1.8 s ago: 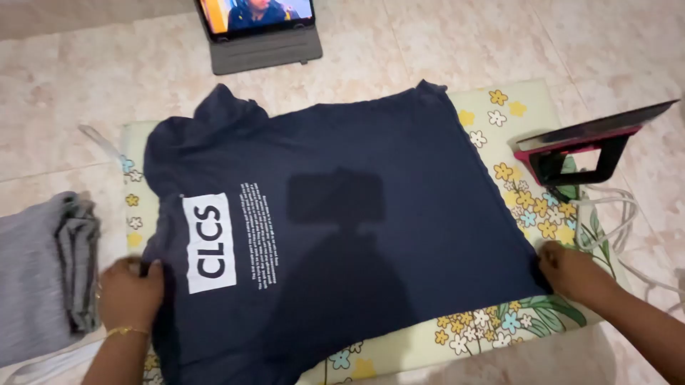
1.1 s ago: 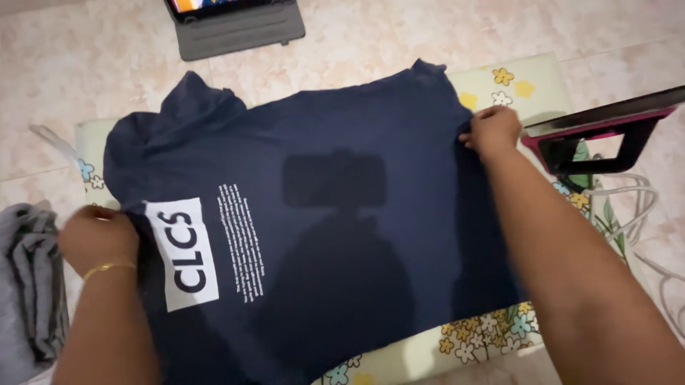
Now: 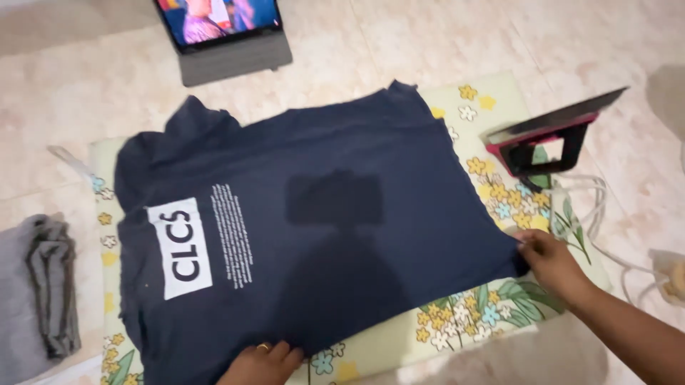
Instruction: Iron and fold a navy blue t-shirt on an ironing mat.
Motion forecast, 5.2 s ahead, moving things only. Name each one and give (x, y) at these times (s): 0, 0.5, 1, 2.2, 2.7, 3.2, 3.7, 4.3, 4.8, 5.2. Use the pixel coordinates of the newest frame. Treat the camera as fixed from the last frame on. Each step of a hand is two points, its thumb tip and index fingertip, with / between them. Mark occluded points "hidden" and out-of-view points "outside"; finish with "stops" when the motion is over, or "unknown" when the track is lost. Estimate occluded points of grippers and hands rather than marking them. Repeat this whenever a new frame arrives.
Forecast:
navy blue t-shirt: (316, 230) (307, 225) (305, 234) (301, 235) stops
pink and black iron: (548, 137) (548, 137) (548, 137) (548, 137) (548, 137) (548, 137) (545, 133) (480, 274) (508, 265) (493, 264)
left hand: (284, 364)/(294, 346) (294, 375)/(296, 364) (148, 325)/(126, 321) (112, 310)/(101, 315) (275, 345)/(268, 347) (286, 365)/(286, 362) (331, 329)/(325, 281) (334, 340)/(326, 284) (331, 332)/(327, 290) (392, 369)/(394, 362)
right hand: (516, 240)/(514, 233) (498, 249)/(505, 227) (472, 267)/(479, 228) (460, 281)/(454, 240) (467, 285)/(459, 237) (477, 294)/(481, 228) (539, 166)/(562, 151) (460, 291)/(458, 257) (487, 286)/(498, 256) (479, 283)/(492, 252)

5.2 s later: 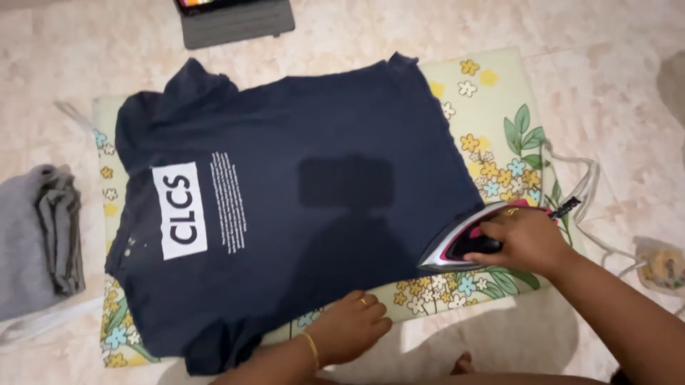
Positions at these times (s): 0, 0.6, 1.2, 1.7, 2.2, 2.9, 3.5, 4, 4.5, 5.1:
pink and black iron: (476, 238) (429, 260) (400, 270) (381, 273) (340, 286) (314, 270) (372, 164) (436, 217) (425, 213) (439, 111)
left hand: (375, 336)/(377, 329) (253, 367)/(263, 344) (256, 355)/(265, 341) (252, 356)/(264, 342) (245, 361)/(252, 352) (246, 362)/(252, 352) (268, 348)/(263, 332) (376, 272)/(369, 231) (383, 254)/(364, 208) (386, 252)/(369, 211)
right hand: (466, 261)/(482, 233) (429, 283)/(442, 256) (401, 291)/(413, 261) (383, 279)/(402, 253) (345, 309)/(362, 284) (312, 292)/(330, 264) (368, 159)/(395, 149) (438, 219)/(468, 214) (427, 226)/(448, 211) (434, 91)/(462, 95)

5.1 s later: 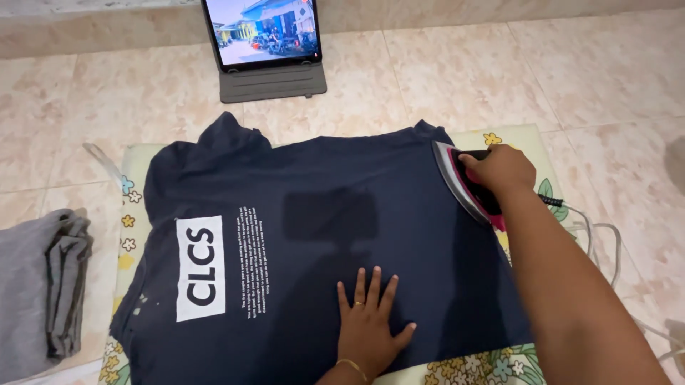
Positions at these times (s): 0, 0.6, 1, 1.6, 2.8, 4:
pink and black iron: (471, 184) (411, 250) (385, 183) (346, 281) (491, 239) (341, 287)
left hand: (412, 325)/(393, 276) (414, 328)/(395, 282) (415, 327)/(394, 279) (152, 283)/(139, 269) (132, 306)/(128, 293) (140, 308)/(135, 294)
right hand: (459, 160)/(486, 164) (401, 272)/(410, 245) (367, 175)/(388, 162) (333, 311)/(346, 283) (478, 210)/(506, 216) (334, 308)/(341, 277)

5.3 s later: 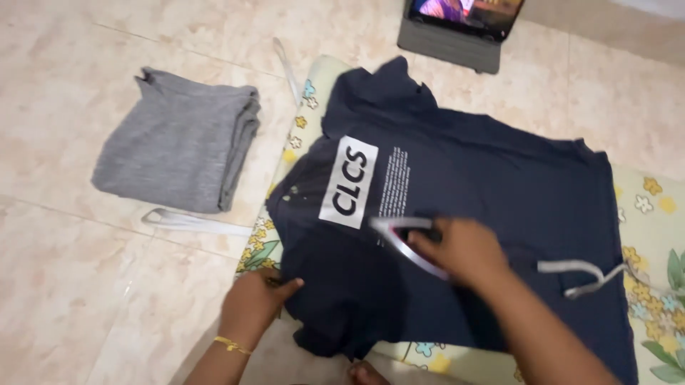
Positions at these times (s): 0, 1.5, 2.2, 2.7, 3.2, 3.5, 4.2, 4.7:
pink and black iron: (423, 244) (348, 282) (537, 253) (497, 195) (450, 221) (464, 171) (627, 263) (579, 333)
left hand: (298, 278)/(278, 287) (288, 209)/(276, 196) (353, 276)/(355, 228) (354, 277)/(359, 231) (355, 276)/(357, 228) (351, 277)/(357, 229) (346, 274)/(352, 229) (346, 272)/(351, 232)
right hand: (410, 239)/(432, 233) (318, 292)/(342, 280) (533, 247)/(550, 237) (489, 178)/(510, 177) (444, 228)/(457, 212) (455, 149)/(477, 150) (645, 228)/(662, 256) (579, 340)/(583, 324)

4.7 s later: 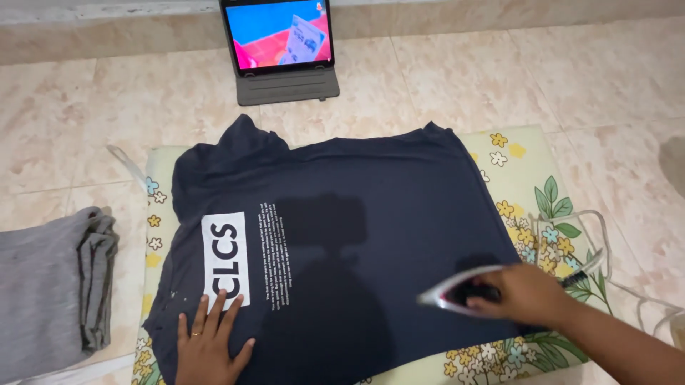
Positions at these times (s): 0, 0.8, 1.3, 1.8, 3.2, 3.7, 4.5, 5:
navy blue t-shirt: (332, 257) (332, 257) (332, 257) (346, 257) (324, 206) (324, 215) (340, 274) (343, 288)
pink and black iron: (476, 294) (607, 220) (596, 227) (588, 225) stops
left hand: (252, 340)/(239, 298) outside/(221, 363) unknown
right hand: (469, 306)/(473, 286) (637, 239)/(628, 245) (618, 247)/(601, 240) (550, 334)/(547, 303) (479, 169)/(476, 158) (478, 215)/(494, 208) (519, 300)/(532, 286) (519, 295)/(525, 256)

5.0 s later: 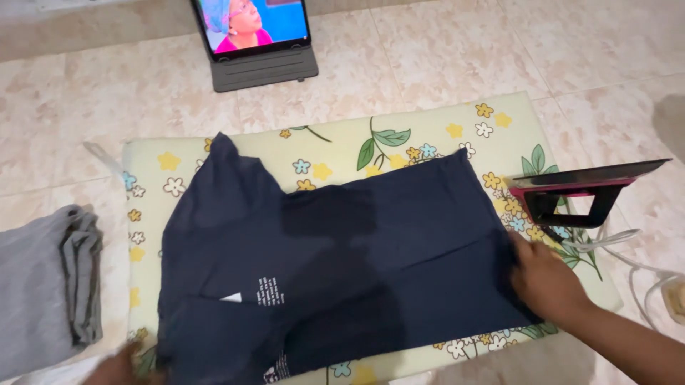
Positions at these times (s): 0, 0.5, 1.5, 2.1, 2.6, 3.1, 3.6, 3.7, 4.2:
pink and black iron: (578, 192) (578, 192) (578, 192) (578, 192) (578, 192) (578, 192) (580, 196) (560, 178) (443, 190)
left hand: (159, 357)/(132, 334) (169, 243)/(157, 251) (299, 201)/(290, 189) (284, 197)/(275, 181) (239, 196)/(211, 185) (175, 269)/(167, 277) (164, 280)/(171, 275) (165, 280)/(168, 275) (163, 260)/(159, 258)
right hand: (511, 273)/(516, 233) (462, 161)/(473, 162) (475, 147)/(479, 146) (431, 182)/(443, 167) (430, 181)/(447, 156) (475, 213)/(480, 198) (588, 206)/(607, 201) (562, 196)/(579, 182) (426, 199)/(452, 189)

